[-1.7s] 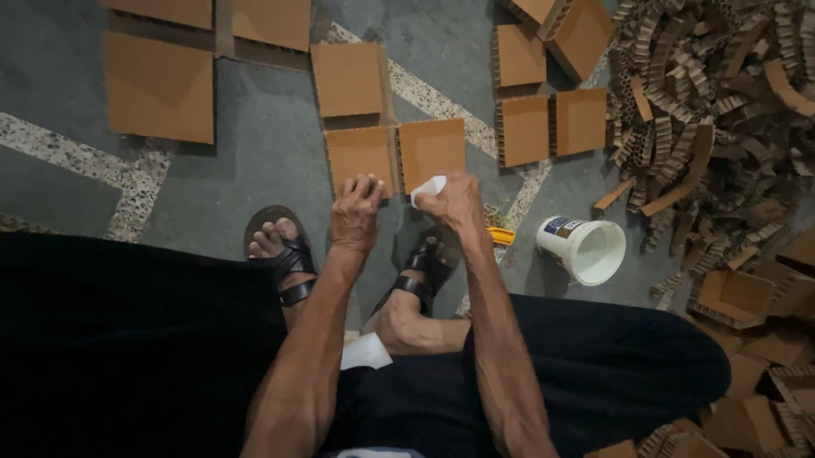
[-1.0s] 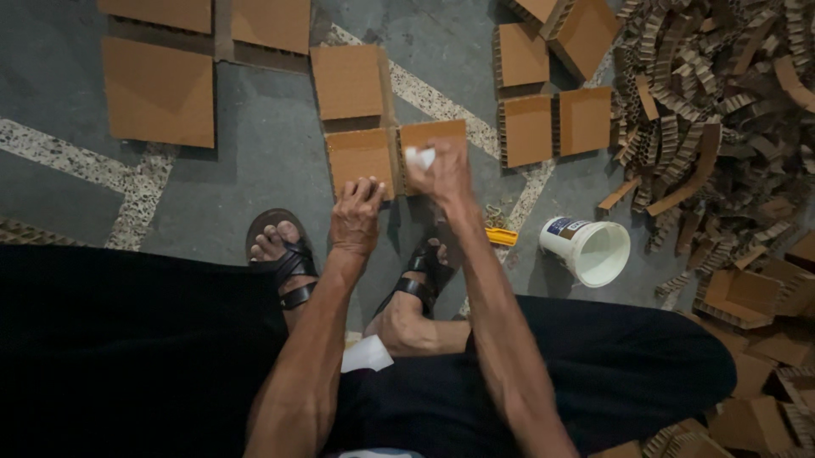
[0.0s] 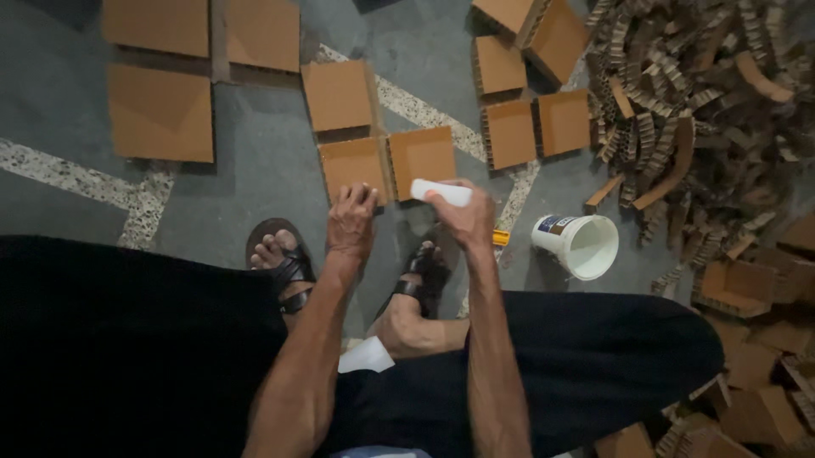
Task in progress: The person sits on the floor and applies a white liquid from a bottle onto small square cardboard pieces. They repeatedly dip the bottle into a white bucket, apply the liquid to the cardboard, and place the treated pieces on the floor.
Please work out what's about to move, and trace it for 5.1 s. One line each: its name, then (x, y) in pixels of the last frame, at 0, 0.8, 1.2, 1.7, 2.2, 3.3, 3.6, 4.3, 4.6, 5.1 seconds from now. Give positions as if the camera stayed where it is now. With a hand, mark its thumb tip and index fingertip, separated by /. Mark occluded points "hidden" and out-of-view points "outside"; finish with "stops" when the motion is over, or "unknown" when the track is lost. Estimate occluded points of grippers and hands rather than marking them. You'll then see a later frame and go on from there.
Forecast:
white foam glue applicator stick: (441, 192) (467, 169) (503, 192) (618, 247) (596, 247) (581, 247) (591, 248) (620, 260) (601, 242) (622, 247)
three-panel honeycomb cardboard piece: (376, 140) (409, 79) stops
larger three-panel honeycomb cardboard piece: (201, 69) (201, 69) (201, 69) (214, 46) (304, 97) (461, 197) (466, 196) (481, 202) (473, 203) (469, 201)
left hand: (367, 210)/(375, 195) (369, 170)/(348, 138) (333, 123)/(297, 97) (261, 78)/(227, 8) (331, 126)/(285, 59) (440, 241)/(412, 179) (438, 230)/(411, 163) (452, 213)/(424, 159) (443, 215)/(416, 161) (443, 214)/(412, 160)
right hand: (432, 194)/(441, 186) (473, 180)/(464, 168) (503, 196)/(500, 192) (608, 243)/(631, 248) (594, 246)/(602, 248) (583, 249)/(585, 254) (595, 252)/(596, 257) (616, 262)/(618, 270) (593, 244)/(606, 246) (614, 249)/(623, 248)

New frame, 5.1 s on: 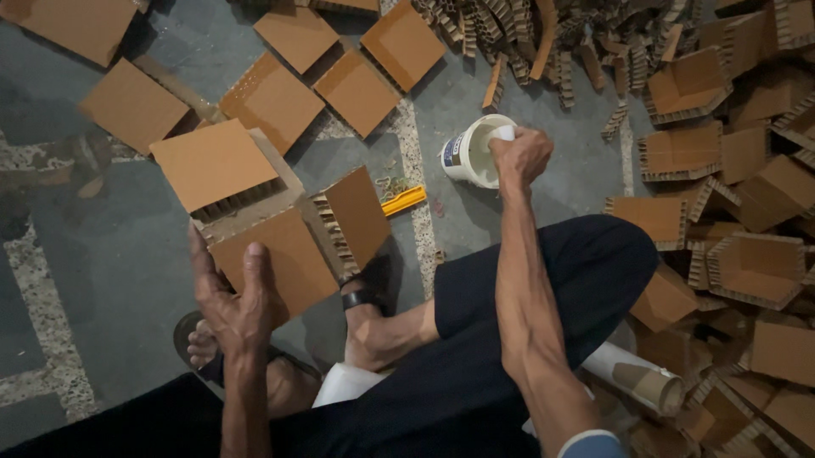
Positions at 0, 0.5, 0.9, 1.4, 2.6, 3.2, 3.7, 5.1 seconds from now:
white foam glue applicator stick: (503, 135) (494, 145) (510, 140) (538, 142) (371, 186) (397, 272) (346, 182) (368, 227)
larger three-panel honeycomb cardboard piece: (273, 219) (279, 219) (286, 215) (314, 205) (294, 221) (252, 205) (268, 217) (304, 232)
left hand: (256, 247)/(195, 219) (262, 248)/(206, 215) (267, 245)/(214, 211) (288, 232)/(241, 201) (277, 253)/(241, 215) (225, 256)/(207, 218) (247, 258)/(221, 219) (278, 262)/(233, 215)
right hand: (496, 142)/(506, 134) (485, 146)/(491, 152) (520, 142)/(520, 148) (553, 143)/(551, 135) (365, 194)/(375, 179) (389, 280)/(399, 261) (339, 202)/(348, 176) (357, 231)/(365, 204)

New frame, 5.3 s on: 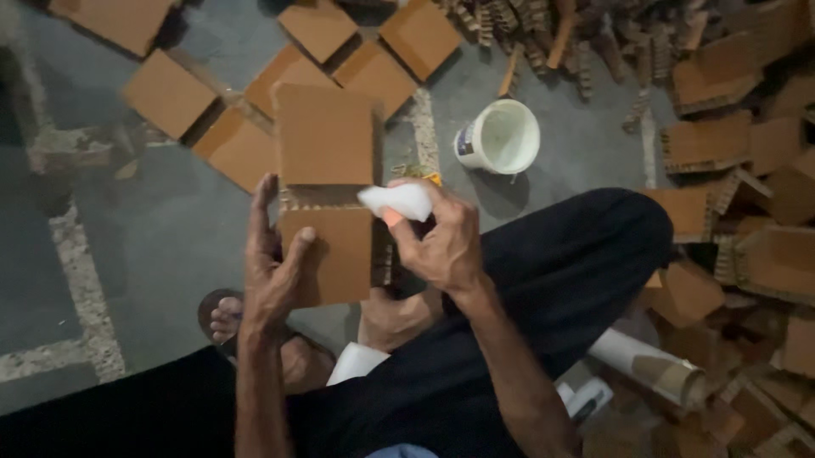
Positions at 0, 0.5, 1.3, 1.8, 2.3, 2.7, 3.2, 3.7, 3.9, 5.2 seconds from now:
white foam glue applicator stick: (396, 200) (524, 127) (550, 123) (447, 178) (383, 133) (397, 133) (406, 143) (428, 155) (398, 174) (454, 158)
larger three-panel honeycomb cardboard piece: (334, 200) (280, 187) (327, 207) (340, 217) (343, 223) (347, 236) (348, 235) (346, 234) (351, 235) (365, 251)
left hand: (307, 229)/(271, 182) (270, 217)/(254, 199) (275, 203)/(271, 186) (295, 211)/(273, 183) (300, 221)/(275, 189) (302, 224)/(291, 193) (305, 225)/(292, 191) (300, 219)/(302, 193) (300, 220)/(301, 191) (302, 228)/(312, 194)
right hand: (390, 206)/(399, 183) (521, 129)/(531, 121) (547, 120)/(555, 125) (454, 185)/(457, 175) (383, 152)/(395, 133) (393, 145)/(399, 132) (401, 156)/(407, 146) (426, 190)/(427, 157) (417, 204)/(398, 166) (457, 179)/(450, 144)

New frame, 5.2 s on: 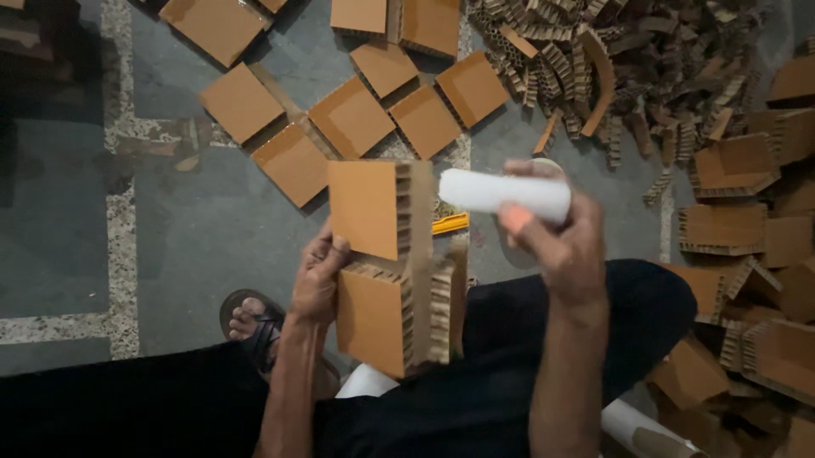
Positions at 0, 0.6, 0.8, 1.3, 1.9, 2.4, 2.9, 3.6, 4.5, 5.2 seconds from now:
white foam glue applicator stick: (504, 195) (486, 207) (488, 176) (499, 177) (493, 218) (563, 184) (541, 186) (594, 184) (438, 153) (423, 210)
larger three-panel honeycomb cardboard piece: (397, 267) (406, 277) (412, 278) (413, 278) (410, 272) (346, 229) (320, 198) (338, 168) (357, 184) (346, 177)
left hand: (343, 236)/(355, 205) (353, 236)/(381, 212) (357, 238)/(382, 210) (361, 239)/(384, 209) (354, 236)/(376, 208) (279, 217)/(305, 200) (257, 221)/(276, 190) (301, 219)/(309, 184) (347, 239)/(351, 215) (328, 235)/(339, 208)
right hand: (505, 214)/(502, 181) (499, 215)/(488, 197) (500, 192)/(491, 176) (511, 197)/(500, 178) (502, 222)/(498, 202) (561, 187)/(574, 176) (533, 189)/(547, 186) (602, 180)/(599, 186) (433, 162)/(444, 147) (417, 213)/(421, 203)

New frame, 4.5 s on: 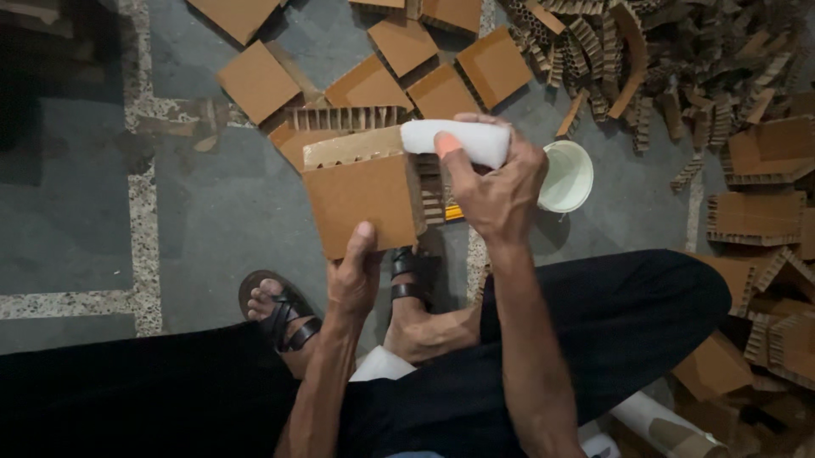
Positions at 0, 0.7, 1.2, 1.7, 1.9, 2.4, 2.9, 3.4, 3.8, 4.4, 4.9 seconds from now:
white foam glue applicator stick: (455, 140) (438, 198) (435, 213) (613, 166) (576, 172) (603, 161) (549, 155) (202, 219) (179, 218) (206, 222) (160, 190)
larger three-panel honeycomb cardboard piece: (372, 172) (361, 165) (366, 159) (261, 143) (196, 164) (195, 192) (190, 191) (207, 187) (205, 180) (214, 175) (210, 175)
left hand: (362, 227)/(365, 204) (342, 222)/(354, 196) (335, 223)/(346, 196) (234, 218)/(235, 178) (185, 232)/(171, 206) (171, 249)/(155, 246) (183, 264)/(183, 269) (204, 250)/(184, 276) (185, 246)/(166, 267) (195, 242)/(172, 263) (194, 243)/(171, 262)
right hand: (449, 149)/(461, 134) (432, 201)/(436, 191) (426, 219)/(434, 202) (603, 166)/(616, 166) (575, 175)/(588, 174) (603, 161)/(604, 166) (556, 161)/(550, 157) (201, 227)/(207, 207) (168, 218)/(177, 208) (194, 231)/(219, 228) (157, 202)/(166, 196)

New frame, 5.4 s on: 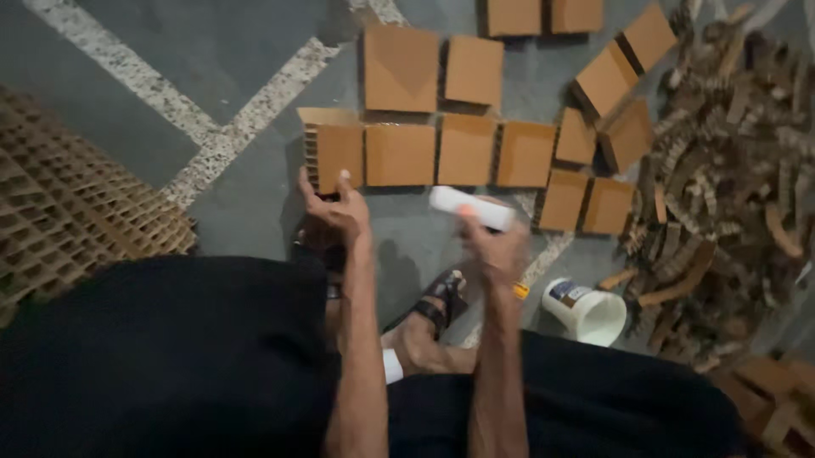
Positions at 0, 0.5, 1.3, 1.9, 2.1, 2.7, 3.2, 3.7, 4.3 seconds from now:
white foam glue applicator stick: (471, 209) (680, 350) (696, 362) (631, 345) (632, 346) (678, 364) (579, 271) (410, 164) (386, 125)
larger three-panel honeycomb cardboard piece: (377, 126) (353, 136) (352, 134) (371, 159) (371, 159) (371, 159) (345, 131) (347, 127) (353, 129)
left hand: (342, 175)/(307, 170) (316, 181)/(281, 178) (289, 165)/(250, 150) (431, 224)/(394, 188) (423, 234)/(375, 212) (384, 230)/(342, 205) (410, 240)/(376, 203) (400, 232)/(370, 197) (403, 232)/(376, 199)
right hand: (468, 214)/(477, 209) (682, 352)/(688, 359) (698, 367)/(694, 370) (626, 340)/(634, 356) (633, 338)/(635, 347) (693, 367)/(685, 373) (597, 282)/(582, 272) (406, 170)/(416, 154) (381, 131)/(396, 123)

